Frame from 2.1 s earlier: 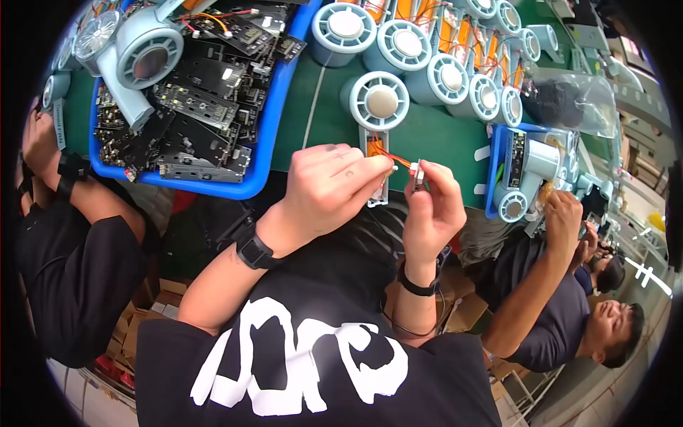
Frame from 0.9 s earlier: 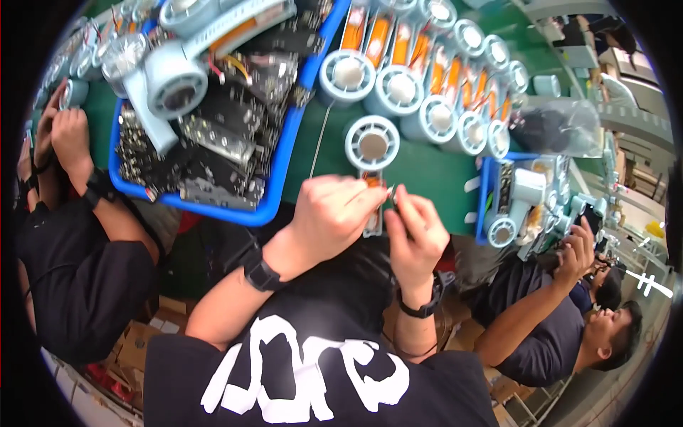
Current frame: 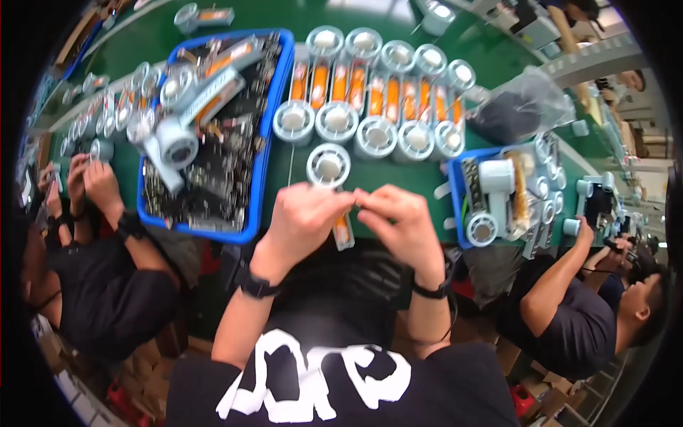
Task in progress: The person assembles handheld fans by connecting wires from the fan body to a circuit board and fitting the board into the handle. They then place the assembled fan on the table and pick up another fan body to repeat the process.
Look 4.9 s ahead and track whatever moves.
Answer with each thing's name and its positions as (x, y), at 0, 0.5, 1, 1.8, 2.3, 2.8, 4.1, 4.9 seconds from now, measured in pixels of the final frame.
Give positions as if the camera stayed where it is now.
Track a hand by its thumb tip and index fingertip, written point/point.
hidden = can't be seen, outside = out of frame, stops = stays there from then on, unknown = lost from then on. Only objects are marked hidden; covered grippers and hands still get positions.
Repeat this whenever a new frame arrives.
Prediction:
light blue handheld fan body: (332, 184) (332, 184) (331, 184) (332, 181) (332, 181) (340, 182) (352, 177) outside
black circuit board: (369, 207) (350, 196) (350, 194) (331, 193) (334, 208) (347, 211) (370, 199) outside
left hand: (344, 206)/(349, 200) (328, 206)/(330, 193) (329, 198)/(329, 188) (330, 189)/(326, 185) (317, 188)/(324, 188) (329, 199)/(336, 194) (328, 211)/(337, 189) (334, 229)/(343, 218)
right hand: (362, 216)/(356, 192) (355, 208)/(346, 186) (355, 206)/(350, 188) (355, 208)/(340, 189) (355, 211)/(340, 195) (353, 212)/(345, 195) (352, 201)/(361, 183) outside

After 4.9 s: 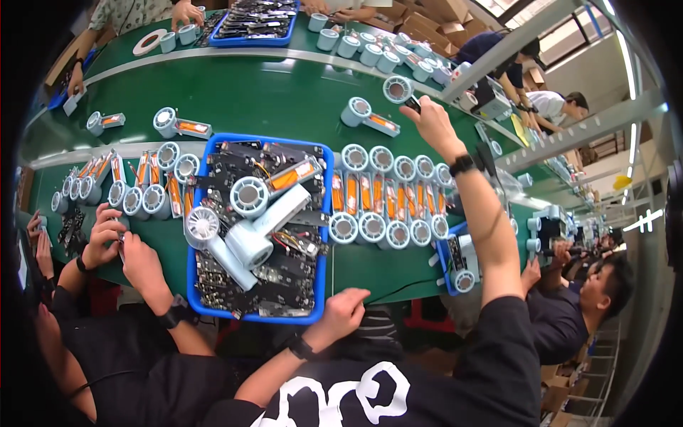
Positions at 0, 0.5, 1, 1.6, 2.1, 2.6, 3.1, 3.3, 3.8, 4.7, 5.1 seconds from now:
light blue handheld fan body: (406, 97) (419, 118) stops
black circuit board: (413, 105) (465, 135) stops
light blue handheld fan body: (367, 116) (367, 116) (408, 114) (361, 277) (362, 271) (357, 276) (357, 280) (356, 283) (343, 291) (345, 290) (349, 294)
light blue handheld fan body: (179, 125) (179, 125) (179, 125) (179, 125) (179, 125) (248, 127) (266, 82) (326, 64) (407, 75) (419, 77) (423, 75)
left hand: (360, 301)/(368, 293) (362, 308)/(367, 298) (364, 301)/(366, 295) (364, 331)/(367, 324) (324, 293)/(328, 272) (238, 124)/(242, 104) (262, 92)/(254, 86) (326, 70)/(310, 68) (406, 85)/(393, 74) (412, 100)/(419, 90) (409, 100)/(407, 94)
right hand: (405, 111)/(421, 109) (404, 115)/(413, 103) (413, 131)/(422, 130) (362, 290)/(374, 283) (367, 283)/(374, 272) (362, 289)/(368, 277) (362, 294)/(369, 280) (362, 295)/(368, 281) (356, 306)/(361, 287) stops

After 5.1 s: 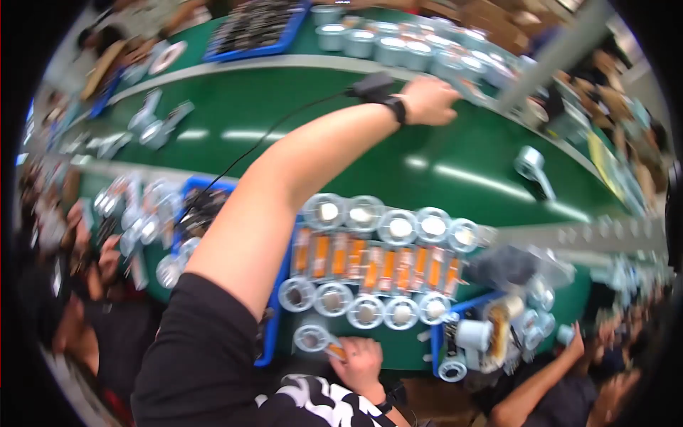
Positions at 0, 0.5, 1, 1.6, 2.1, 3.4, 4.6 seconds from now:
light blue handheld fan body: (320, 343) (325, 335) (325, 325) (332, 337) stops
black circuit board: hidden hidden hidden hidden (243, 332) (318, 361) (316, 359)
left hand: (447, 112)/(448, 102) (177, 136)/(173, 115) (290, 163)/(271, 132) (249, 329)/(239, 318) (247, 330)/(239, 322) (319, 359)/(321, 334) (318, 358)/(320, 336)
right hand: (333, 356)/(340, 341) (336, 348)/(342, 338) (336, 339)/(343, 327) (333, 348)/(345, 345) (270, 329)/(252, 325) (334, 346)/(328, 345) (331, 346)/(329, 351)

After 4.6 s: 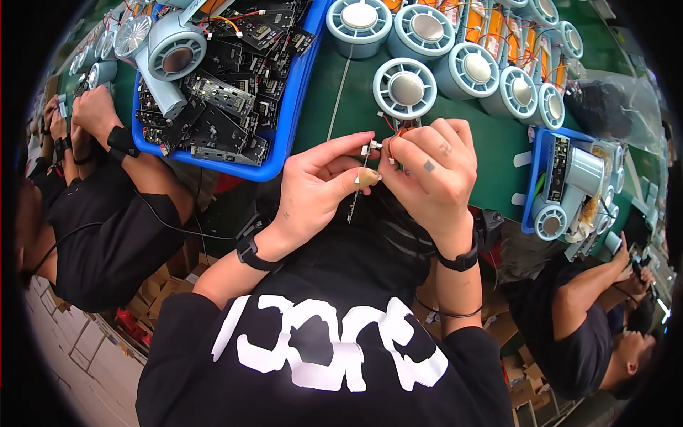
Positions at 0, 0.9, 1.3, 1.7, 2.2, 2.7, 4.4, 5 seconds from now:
black circuit board: (361, 177) (404, 168) (375, 166) (377, 170) (373, 177) (383, 197) (427, 167) (426, 164)
left hand: (367, 173)/(369, 135) (410, 184)/(415, 152) (372, 175)/(382, 143) (376, 181)/(385, 151) (370, 186)/(379, 158) (384, 188)/(388, 166) (404, 154)/(417, 149) (398, 155)/(409, 151)
right hand: (391, 150)/(394, 151) (421, 158)/(421, 153) (400, 160)/(399, 155) (398, 159)/(399, 155) (398, 174)/(396, 167) (377, 212)/(394, 191) (418, 180)/(434, 152) (410, 181)/(431, 153)

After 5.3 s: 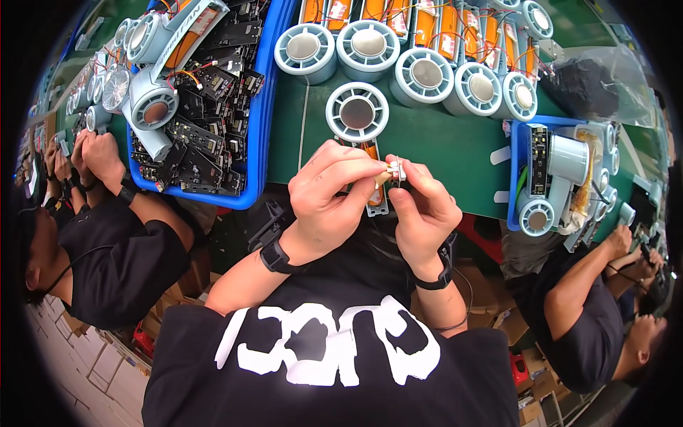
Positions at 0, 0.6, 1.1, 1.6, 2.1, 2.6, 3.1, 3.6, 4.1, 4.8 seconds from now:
black circuit board: (399, 174) (395, 170) (397, 171) (398, 174) (400, 184) (400, 186) (402, 186) (398, 181) (402, 187) (391, 193)
right hand: (386, 189)/(397, 162) (379, 186)/(395, 159) (380, 187)/(396, 161) (377, 191)/(397, 164) (383, 191)/(402, 170) (389, 193)/(403, 174) (390, 192)/(402, 173) (392, 188)/(396, 171) (396, 194)/(397, 171) (379, 203)/(384, 181)

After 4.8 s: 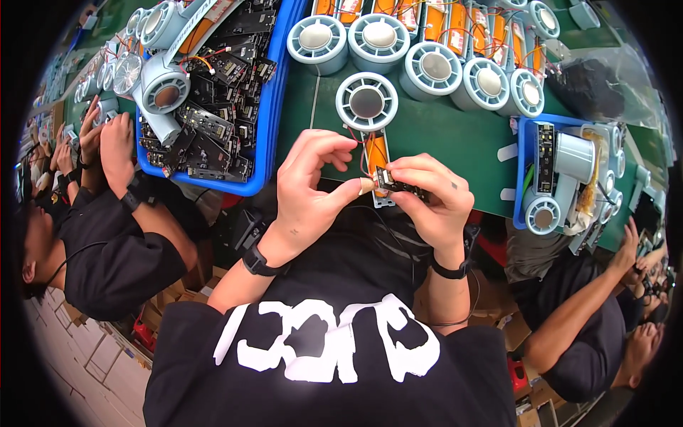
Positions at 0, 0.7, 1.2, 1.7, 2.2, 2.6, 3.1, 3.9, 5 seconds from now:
black circuit board: (399, 185) (398, 182) (428, 148) (425, 152) (424, 167) (423, 158) (421, 153) (416, 159) (420, 162)
left hand: (362, 178)/(349, 142) (352, 177)/(367, 130) (356, 148)/(352, 128) (381, 160)/(379, 147) (387, 153)/(393, 146) (389, 163)/(391, 153) (391, 157)/(393, 148) (392, 162)/(396, 159) (392, 172)/(398, 164)
right hand: (387, 194)/(393, 172) (386, 188)/(386, 169) (424, 163)/(427, 138) (418, 166)/(435, 139) (398, 157)/(423, 127) (397, 153)/(417, 134) (408, 165)/(423, 139) (415, 173)/(413, 148) (416, 176)/(418, 150)

